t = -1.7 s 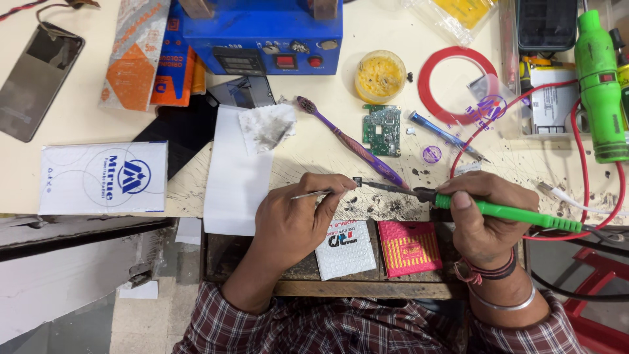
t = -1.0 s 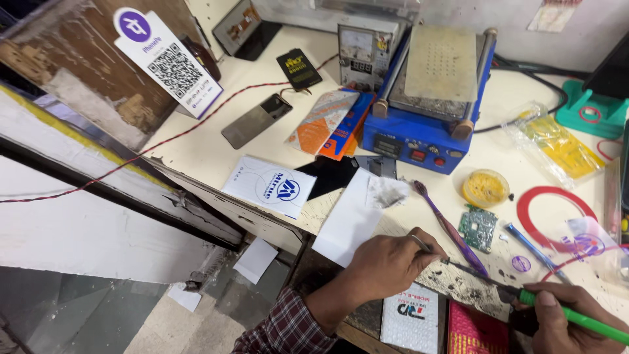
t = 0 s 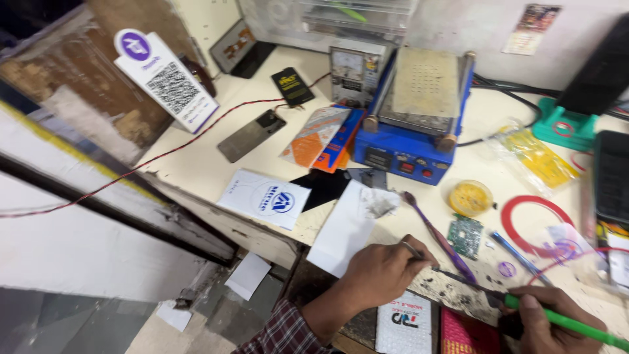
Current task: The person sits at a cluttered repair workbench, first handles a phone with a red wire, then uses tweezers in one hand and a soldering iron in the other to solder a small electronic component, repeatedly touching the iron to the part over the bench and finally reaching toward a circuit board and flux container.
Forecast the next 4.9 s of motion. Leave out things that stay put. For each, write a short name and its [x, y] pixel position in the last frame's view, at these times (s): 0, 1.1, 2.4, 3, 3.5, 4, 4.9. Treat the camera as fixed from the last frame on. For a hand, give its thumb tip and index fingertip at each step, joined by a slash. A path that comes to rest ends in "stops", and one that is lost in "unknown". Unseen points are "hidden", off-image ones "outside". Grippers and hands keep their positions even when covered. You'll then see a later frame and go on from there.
green soldering iron: [536, 311] [546, 324] [506, 298] [508, 309] [502, 314] [492, 304] [493, 300]
metal tweezers: [417, 253] [419, 263] [401, 252] [392, 263] [389, 270] [383, 261] [373, 247]
left hand: [427, 263]/[424, 258] [428, 272]/[426, 265] [414, 260]/[410, 253] [420, 259]/[418, 248] [422, 260]/[415, 246] [414, 254]/[412, 242] [396, 250]/[390, 241]
right hand: [532, 295]/[520, 294] [540, 305]/[525, 302] [508, 287]/[497, 289] [505, 298]/[493, 300] [503, 306]/[492, 307] [489, 297]/[481, 297] [493, 293]/[483, 291]

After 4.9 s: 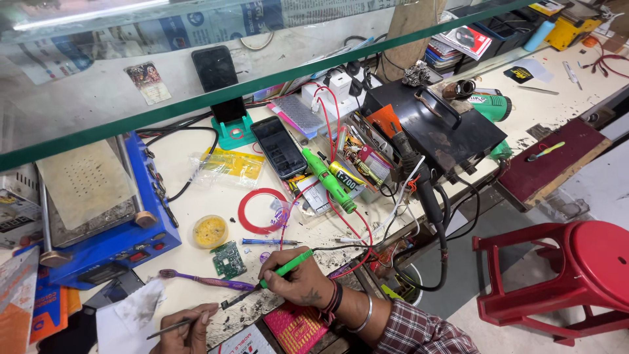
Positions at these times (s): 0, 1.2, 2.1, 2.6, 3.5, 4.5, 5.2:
green soldering iron: [271, 278] [290, 276] [304, 276] [306, 278] [317, 256] [323, 253] [324, 250]
metal tweezers: [180, 325] [200, 326] [210, 331] [213, 331] [183, 289] [212, 228] [204, 227]
left hand: [202, 305]/[191, 304] [215, 319]/[210, 318] [226, 321]/[215, 324] [226, 323]/[217, 326] [201, 277]/[200, 267] [220, 226]/[219, 221] [220, 225]/[214, 222]
right hand: [267, 275]/[264, 278] [284, 272]/[280, 277] [292, 271]/[295, 274] [294, 271]/[296, 275] [313, 248]/[309, 250] [325, 243]/[320, 244] [328, 241]/[322, 241]

